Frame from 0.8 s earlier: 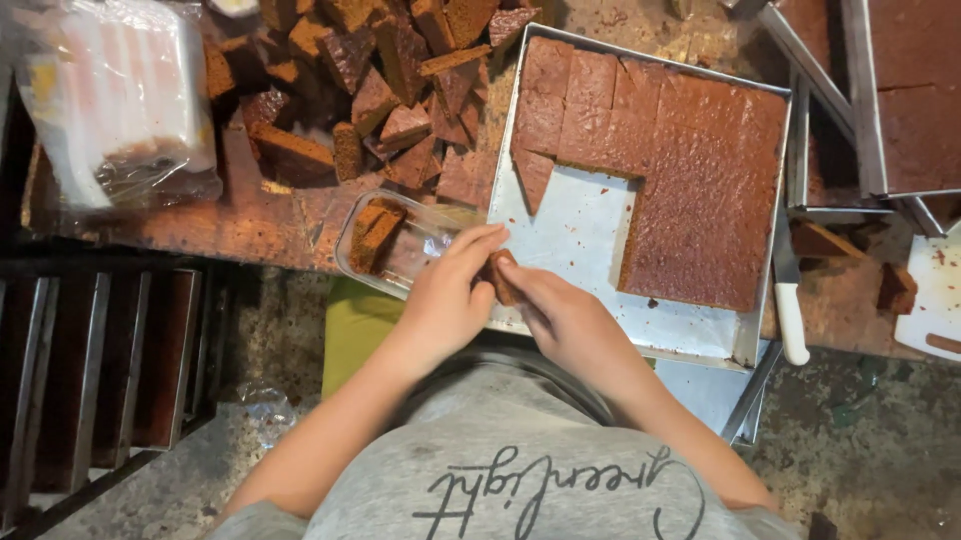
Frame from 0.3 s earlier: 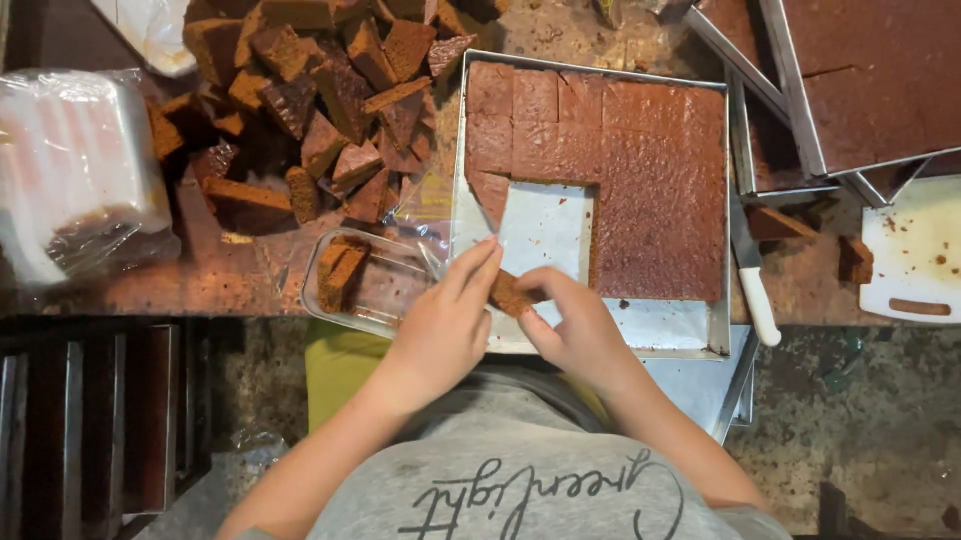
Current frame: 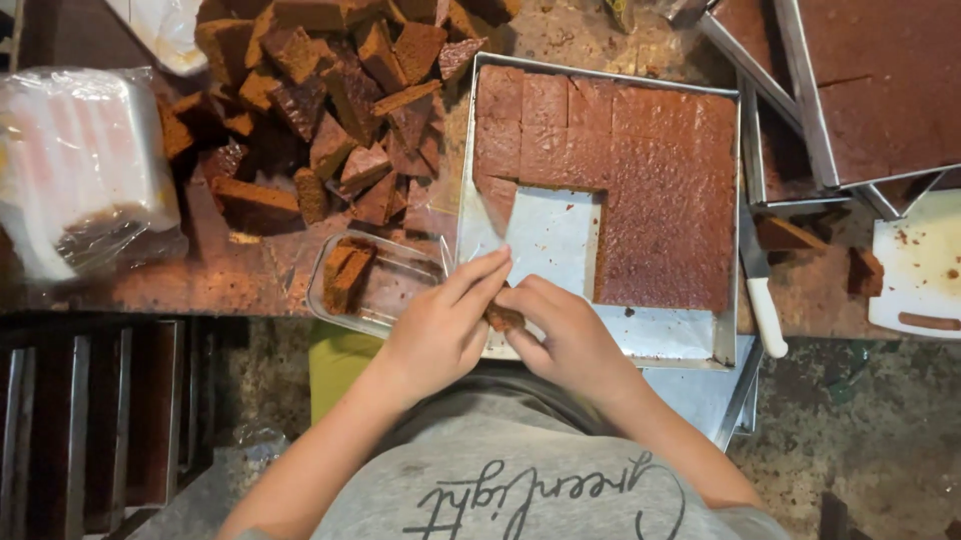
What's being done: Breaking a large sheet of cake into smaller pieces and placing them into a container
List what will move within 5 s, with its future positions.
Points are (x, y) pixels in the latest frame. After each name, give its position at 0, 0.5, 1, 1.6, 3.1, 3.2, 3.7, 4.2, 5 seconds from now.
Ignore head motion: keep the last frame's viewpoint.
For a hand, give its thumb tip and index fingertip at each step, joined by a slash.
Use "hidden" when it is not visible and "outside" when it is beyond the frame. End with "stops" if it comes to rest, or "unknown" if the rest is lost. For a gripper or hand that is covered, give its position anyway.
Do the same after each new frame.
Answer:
brown cake wedge: (503, 315) (503, 293) (493, 287) (569, 160) hidden hidden hidden hidden hidden
clear plastic wrapper with yellow print: (463, 233) (442, 227) (455, 273) (598, 163) hidden hidden hidden hidden hidden
thin stack of plastic wrappers: hidden hidden hidden hidden hidden hidden (122, 315) (452, 332) (502, 363)
left hand: (475, 315)/(513, 265) (463, 285)/(476, 259) (429, 282)/(438, 262) (340, 219)/(357, 184) (114, 270)/(21, 250) (103, 270)/(21, 252) (71, 346)/(72, 339) (407, 348)/(407, 341) (486, 384)/(453, 374)
right hand: (505, 322)/(490, 307) (527, 316)/(529, 315) (523, 294)/(525, 306) (651, 201)/(661, 175) (607, 302)/(620, 275) (601, 305)/(610, 281) (575, 305)/(569, 294) (500, 307)/(483, 297) (535, 352)/(509, 278)

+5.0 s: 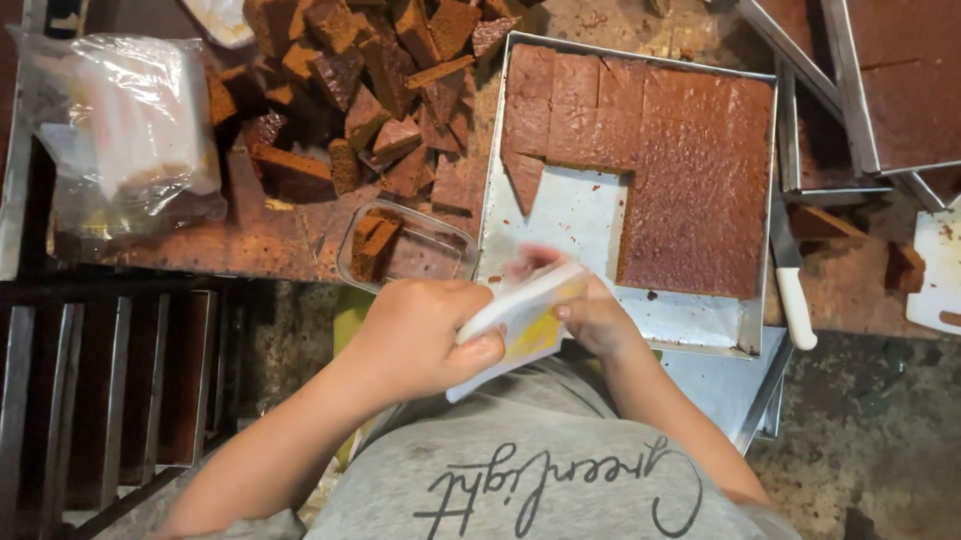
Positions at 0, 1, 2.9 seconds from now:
thin stack of plastic wrappers: (520, 327) (590, 336) hidden
white-handled knife: (787, 268) (787, 268) (825, 269)
left hand: (502, 340)/(471, 330) (599, 345)/(633, 320) (495, 326)/(481, 326)
right hand: (553, 320)/(529, 249) (632, 310)/(610, 296) (797, 282)/(808, 286)

